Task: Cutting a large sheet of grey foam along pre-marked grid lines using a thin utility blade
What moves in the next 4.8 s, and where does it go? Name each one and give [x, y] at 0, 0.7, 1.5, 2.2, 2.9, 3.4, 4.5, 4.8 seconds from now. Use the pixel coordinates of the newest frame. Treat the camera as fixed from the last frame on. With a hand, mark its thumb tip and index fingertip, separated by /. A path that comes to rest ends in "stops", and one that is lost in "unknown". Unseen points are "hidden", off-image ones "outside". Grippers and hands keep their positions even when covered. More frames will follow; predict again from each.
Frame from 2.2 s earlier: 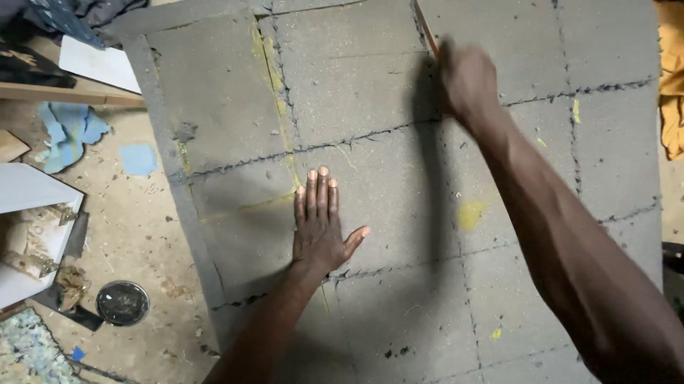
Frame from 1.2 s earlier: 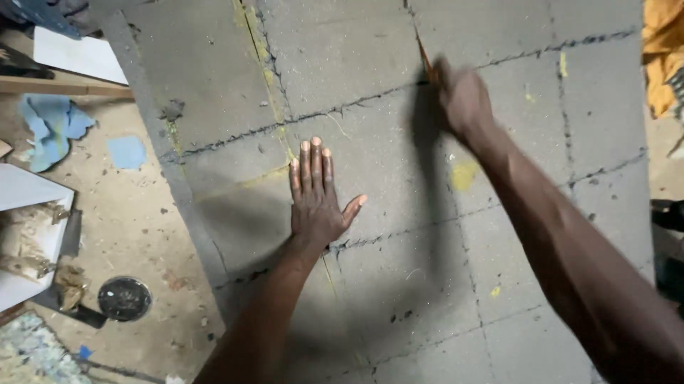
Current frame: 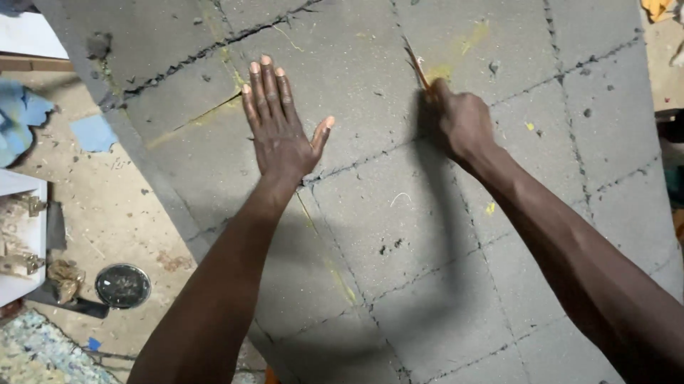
thin orange cutting blade: [420, 73] [436, 131] [449, 155] [470, 211] [479, 239] [492, 279] [503, 313] [517, 344]
left hand: [336, 114]/[278, 69] [365, 140]/[313, 97] [454, 215]/[434, 165] [453, 213]/[425, 162] [455, 214]/[420, 162] unknown
right hand: [453, 100]/[434, 97] [451, 138]/[458, 160] [460, 171]/[460, 159] [481, 211]/[486, 241] [497, 260]/[490, 251] [502, 290]/[502, 296] [517, 336]/[508, 316] [531, 374]/[522, 352]

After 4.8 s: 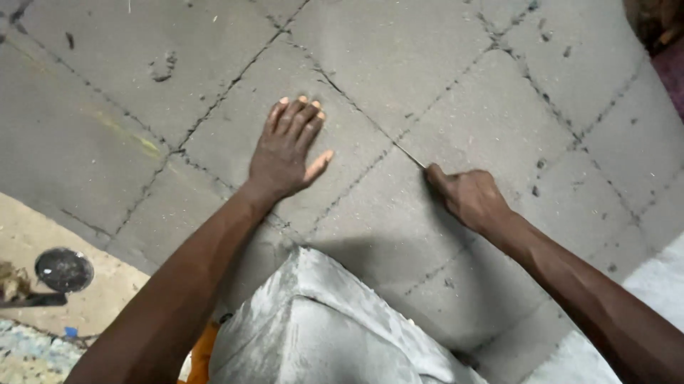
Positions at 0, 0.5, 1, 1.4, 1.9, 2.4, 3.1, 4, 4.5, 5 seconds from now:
thin orange cutting blade: [414, 160] [443, 188] [443, 188] [443, 188] [443, 188] [443, 188] [393, 145] [452, 204] [464, 215] [481, 233]
left hand: [334, 155]/[323, 115] [334, 151]/[324, 111] [375, 203]/[368, 154] [378, 204]/[363, 175] [432, 227]/[374, 206] [440, 207]/[400, 193] [430, 210]/[400, 187] [437, 204]/[400, 186] stops

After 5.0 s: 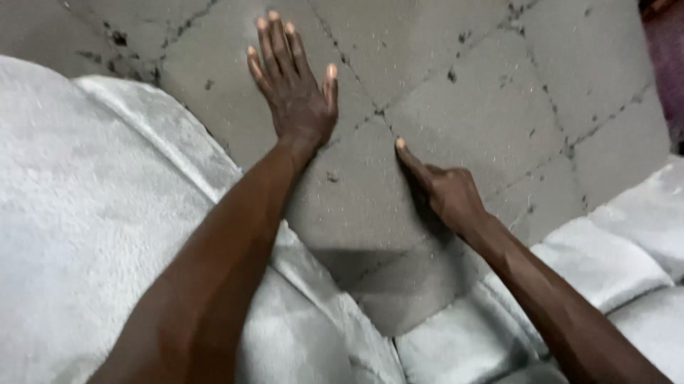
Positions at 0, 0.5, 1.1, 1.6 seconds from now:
thin orange cutting blade: [397, 139] [417, 172] [459, 235] [468, 245]
right hand: [440, 187]/[403, 148] [444, 214]/[423, 181] [491, 280]/[471, 239] [502, 297]/[487, 261]

